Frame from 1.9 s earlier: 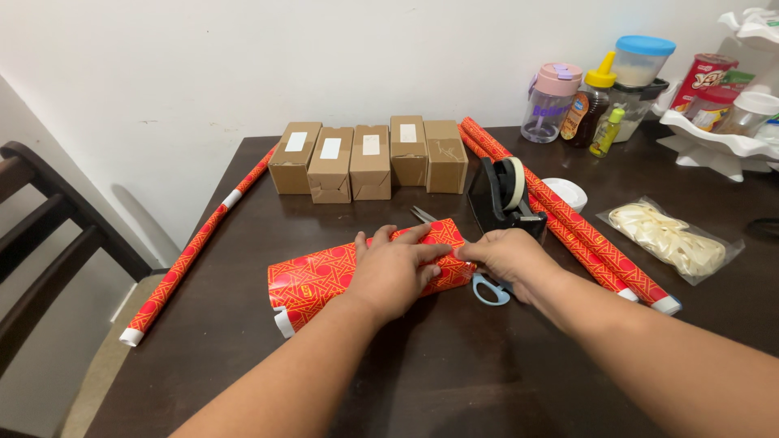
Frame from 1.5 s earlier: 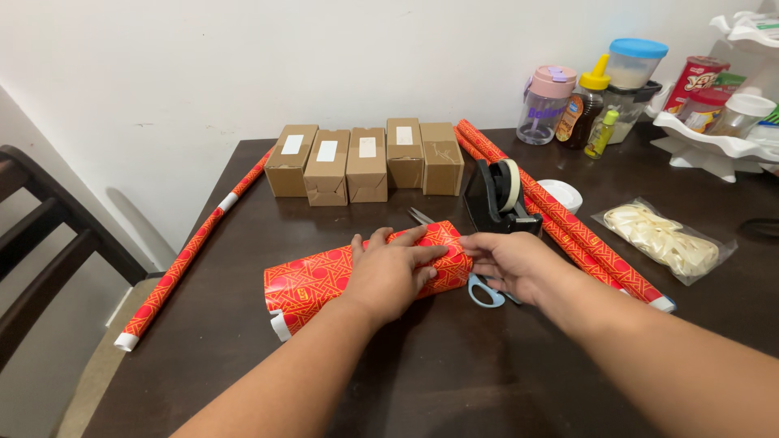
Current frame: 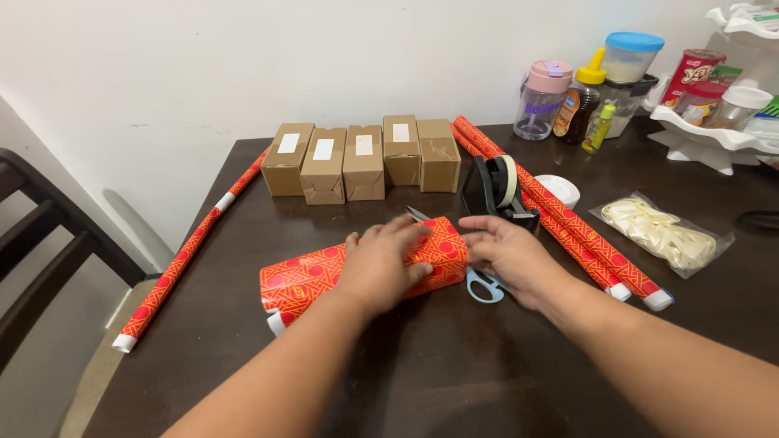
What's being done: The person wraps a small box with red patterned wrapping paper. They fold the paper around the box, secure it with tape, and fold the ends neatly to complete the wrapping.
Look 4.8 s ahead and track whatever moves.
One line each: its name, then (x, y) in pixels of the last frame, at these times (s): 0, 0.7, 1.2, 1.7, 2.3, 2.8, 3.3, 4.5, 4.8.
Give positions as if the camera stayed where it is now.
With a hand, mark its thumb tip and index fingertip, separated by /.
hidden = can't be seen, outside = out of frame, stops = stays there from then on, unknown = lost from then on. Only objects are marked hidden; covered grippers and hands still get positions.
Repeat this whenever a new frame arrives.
box in red patterned wrapping paper: (360, 274) (342, 272) (363, 259) (363, 256) (366, 258) (358, 263) stops
piece of clear tape: hidden hidden hidden (522, 203) (527, 215) (529, 224) hidden (327, 289) (326, 291)
left hand: (427, 271)/(423, 236) (331, 304)/(322, 252) (354, 287)/(347, 244) (357, 287)/(350, 244) (345, 294)/(327, 241) (281, 272)/(228, 281) (309, 274)/(310, 295) (316, 286)/(327, 292) (315, 285)/(324, 295)
right hand: (468, 252)/(459, 225) (514, 207)/(520, 211) (526, 203)/(523, 208) (527, 201)/(527, 207) (530, 221)/(529, 230) (530, 226)/(534, 241) (449, 244)/(449, 248) (329, 289)/(332, 294) (330, 289)/(336, 290)

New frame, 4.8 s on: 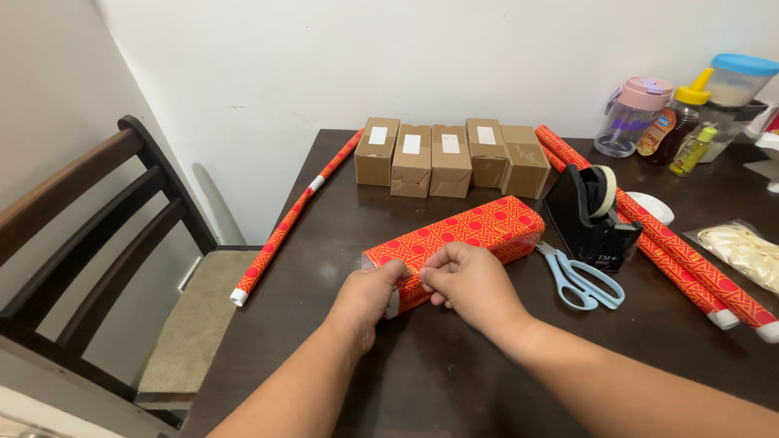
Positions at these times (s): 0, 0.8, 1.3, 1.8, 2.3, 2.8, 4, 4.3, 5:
box in red patterned wrapping paper: (449, 251) (448, 250) (441, 249) (442, 246) (437, 256) (445, 256) (453, 283) (455, 277) (455, 276)
left hand: (406, 268)/(410, 280) (413, 259)/(414, 274) (402, 262)/(377, 260) (403, 272)/(404, 246) (443, 300)/(460, 224) (460, 288)/(465, 217) (439, 267)/(436, 252) (453, 288)/(448, 245) (496, 274)/(502, 245)
right hand: (422, 273)/(426, 275) (426, 284)/(451, 282) (505, 227)/(541, 202) (492, 234)/(521, 210) (519, 226)/(515, 213) (531, 233)/(527, 209) (529, 245)/(516, 242) (534, 238)/(523, 238) (616, 226)/(617, 229)

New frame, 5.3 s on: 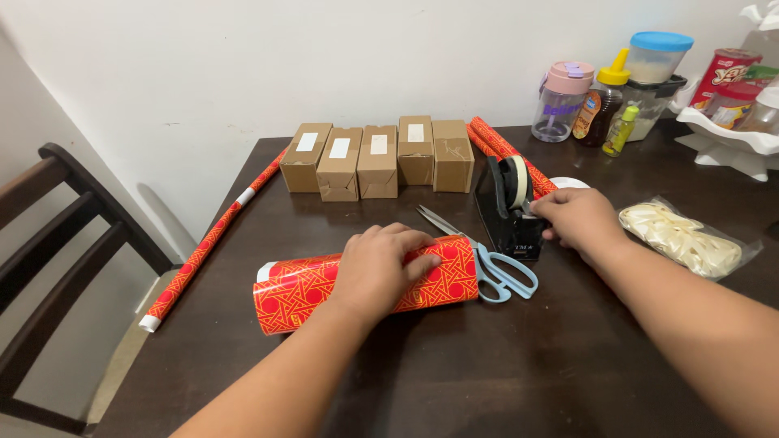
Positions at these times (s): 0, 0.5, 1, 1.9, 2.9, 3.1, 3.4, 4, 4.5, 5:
box in red patterned wrapping paper: (368, 283) (364, 283) (361, 281) (353, 286) (355, 292) (355, 292) (356, 292) (354, 291) (345, 292) (344, 292)
piece of clear tape: hidden (524, 208) (529, 219) (537, 225) (439, 273) (440, 276) (438, 274) hidden hidden hidden
left hand: (436, 260)/(428, 247) (437, 256)/(426, 248) (442, 246)/(429, 240) (433, 262)/(424, 257) (426, 279)/(423, 278) (426, 278)/(423, 278) (427, 279)/(424, 278) (433, 275)/(424, 277) (428, 263)/(416, 271) (393, 262)/(390, 261)
right hand: (535, 205)/(534, 215) (530, 203)/(528, 208) (535, 225)/(533, 233) (538, 237)/(549, 245) (445, 273)/(451, 271) (447, 278)/(454, 274) (450, 280)/(458, 276) (450, 266)/(471, 266) (444, 262)/(451, 264) (441, 259)/(445, 244)

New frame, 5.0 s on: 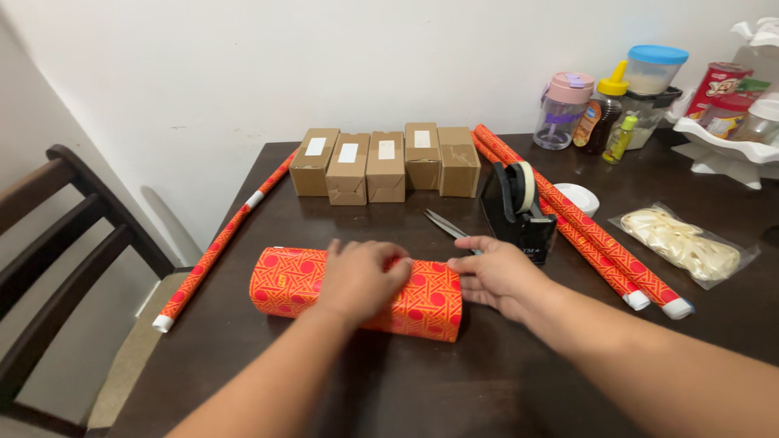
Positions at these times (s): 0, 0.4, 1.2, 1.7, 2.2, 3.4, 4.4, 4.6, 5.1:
box in red patterned wrapping paper: (357, 292) (373, 288) (376, 260) (377, 263) (379, 264) (396, 261) (393, 277) (394, 277) (399, 280)
piece of clear tape: hidden hidden hidden (538, 210) (541, 213) (552, 228) (347, 262) (346, 264) (338, 267)
left hand: (407, 262)/(403, 261) (345, 274)/(335, 250) (354, 251)/(325, 240) (316, 257)/(258, 251) (303, 247)/(302, 266) (326, 263)/(329, 254) (335, 294)/(337, 277) (337, 292)/(342, 285) (335, 284)/(341, 279)
right hand: (452, 261)/(455, 246) (498, 220)/(495, 223) (539, 211)/(544, 222) (542, 204)/(542, 213) (546, 211)/(545, 220) (551, 235)/(560, 249) (342, 257)/(353, 255) (342, 261)/(349, 259) (339, 264)/(350, 265)

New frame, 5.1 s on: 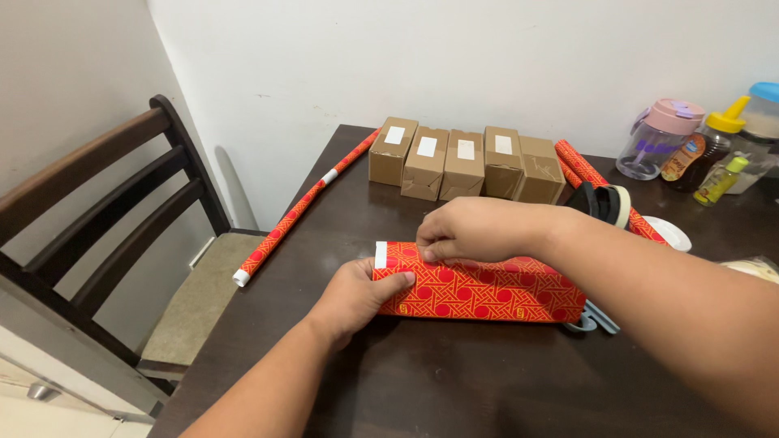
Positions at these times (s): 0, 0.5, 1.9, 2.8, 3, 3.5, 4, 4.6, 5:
box in red patterned wrapping paper: (478, 285) (473, 287) (476, 282) (476, 284) (480, 264) (522, 217) (537, 223) (548, 233) (545, 234)
left hand: (412, 275)/(414, 272) (410, 267)/(410, 267) (406, 258)/(383, 207) (456, 310)/(475, 245) (453, 293)/(465, 232) (478, 280)/(450, 210) (513, 293)/(466, 210) (552, 268)/(501, 190) (547, 265)/(497, 189)
right hand: (426, 257)/(433, 260) (423, 263)/(434, 258) (486, 280)/(480, 254) (549, 241)/(534, 245) (580, 222)/(557, 227) (619, 179)/(578, 196) (606, 174)/(579, 187) (618, 151)/(588, 170) (616, 150)/(586, 145)

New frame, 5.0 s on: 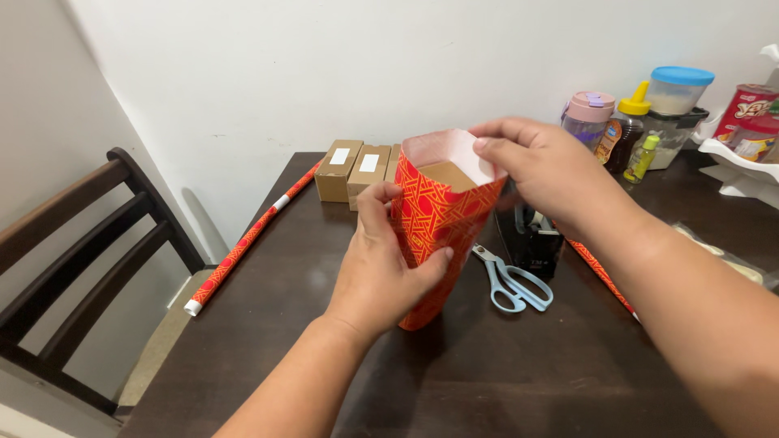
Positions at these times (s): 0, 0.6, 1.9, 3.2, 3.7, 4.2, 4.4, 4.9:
box in red patterned wrapping paper: (441, 225) (422, 219) (423, 204) (431, 210) (446, 209) (442, 224) stops
left hand: (445, 252)/(392, 192) (432, 245)/(380, 187) (436, 246)/(389, 176) (441, 249)/(413, 180) (438, 253)/(422, 184) (435, 255)/(422, 185) (434, 258)/(425, 188) (434, 257)/(429, 192)
right hand: (482, 145)/(467, 144) (477, 150)/(442, 143) (412, 164)/(434, 175) (441, 189)/(469, 202) (449, 145)/(454, 118) (444, 154)/(443, 146) (448, 158)/(433, 147) (441, 153)/(440, 143)

